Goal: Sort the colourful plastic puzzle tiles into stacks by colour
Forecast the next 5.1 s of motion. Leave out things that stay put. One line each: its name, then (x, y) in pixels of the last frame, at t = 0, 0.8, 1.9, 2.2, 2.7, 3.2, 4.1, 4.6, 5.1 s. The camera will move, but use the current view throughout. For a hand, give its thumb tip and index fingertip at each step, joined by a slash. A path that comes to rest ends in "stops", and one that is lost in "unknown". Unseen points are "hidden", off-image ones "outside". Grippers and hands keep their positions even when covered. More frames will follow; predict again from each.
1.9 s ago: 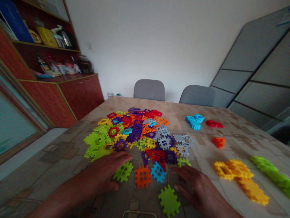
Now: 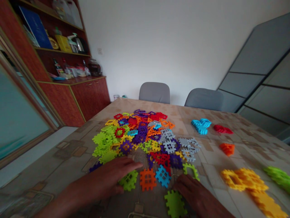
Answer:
solid green square tile: (109, 157) (109, 157) (112, 154) (113, 149) (164, 198) (170, 203) (175, 204) stops
green arch-frame tile: (191, 171) (190, 172) (186, 180) (187, 178) (187, 174) (187, 174) (187, 174) (187, 174) (190, 176)
green arch-frame tile: hidden hidden hidden hidden hidden hidden (106, 140) (117, 153) (152, 174)
left hand: (116, 190)/(141, 166) (122, 195)/(139, 166) (111, 160)/(119, 146) (115, 146)/(120, 139) (161, 191)/(163, 165) (160, 200)/(166, 167) (108, 141)/(112, 133) (127, 145)/(132, 142) (157, 167)/(159, 158)
right hand: (184, 206)/(170, 189) (199, 181)/(189, 164) (191, 188)/(181, 171) (189, 180)/(179, 168) outside/(161, 178) (171, 217)/(165, 189) (169, 212)/(166, 195) (183, 191)/(175, 176) (188, 178)/(181, 169)

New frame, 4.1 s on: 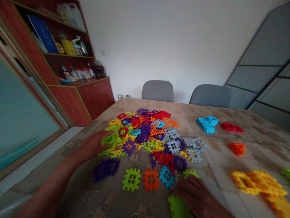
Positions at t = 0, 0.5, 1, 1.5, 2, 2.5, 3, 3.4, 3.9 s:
green window-grid tile: hidden hidden hidden hidden (151, 145) (151, 145) (152, 144) (151, 146) (141, 151)
green arch-frame tile: (190, 174) (190, 174) (195, 179) hidden hidden hidden hidden hidden hidden
green arch-frame tile: (109, 140) (120, 153) (156, 175) (179, 184) (192, 180) (191, 184) stops
left hand: (112, 140)/(115, 133) (130, 145)/(135, 141) (160, 167)/(163, 157) (185, 183)/(185, 158) (138, 144)/(140, 140) (145, 148)/(150, 151) (149, 147)/(151, 146) (149, 149)/(151, 146) (133, 158)/(137, 153)
right hand: (174, 213)/(170, 196) (189, 193)/(180, 177) (193, 179)/(186, 169) (186, 200)/(174, 171) (201, 194)/(189, 170) (198, 197)/(186, 170) (199, 199)/(186, 172) (199, 198)/(186, 173) (198, 196)/(185, 173)

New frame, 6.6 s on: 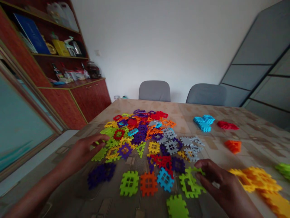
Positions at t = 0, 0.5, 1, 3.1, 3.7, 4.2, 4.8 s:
green arch-frame tile: (193, 182) (191, 181) (189, 184) (187, 178) stops
solid green square tile: (100, 154) (100, 154) hidden (178, 207) (179, 213) (179, 211) hidden
solid green square tile: hidden hidden hidden (101, 142) (99, 141) (132, 170) (181, 209)
left hand: (107, 142)/(110, 141) (102, 148)/(101, 143) unknown
right hand: (197, 174)/(194, 172) (193, 173)/(198, 176) (199, 190)/(189, 171) outside/(169, 187) outside/(167, 197) (188, 215)/(171, 175) (191, 196)/(184, 184)

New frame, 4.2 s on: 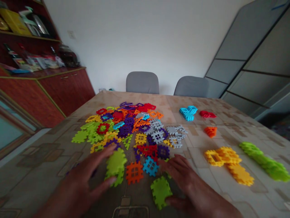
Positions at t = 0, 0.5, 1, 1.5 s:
solid green square tile: (116, 163) (163, 191) (162, 194) (162, 194)
left hand: (110, 171)/(112, 149) (150, 203)/(161, 170) (107, 185)/(120, 158) (105, 184)/(121, 160)
right hand: (170, 194)/(156, 162) (173, 178)/(167, 169) (163, 205)/(151, 182) (166, 208)/(153, 180)

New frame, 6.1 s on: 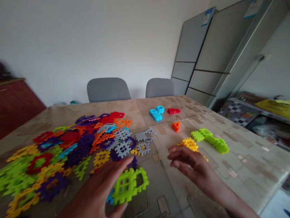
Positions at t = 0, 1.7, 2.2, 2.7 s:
green window-grid tile: (125, 186) outside outside outside
left hand: (112, 192)/(126, 162) outside/(104, 206) outside/(94, 212) outside/(98, 212)
right hand: (174, 161)/(170, 156) outside/(112, 211) outside/(102, 210) outside/(100, 214)

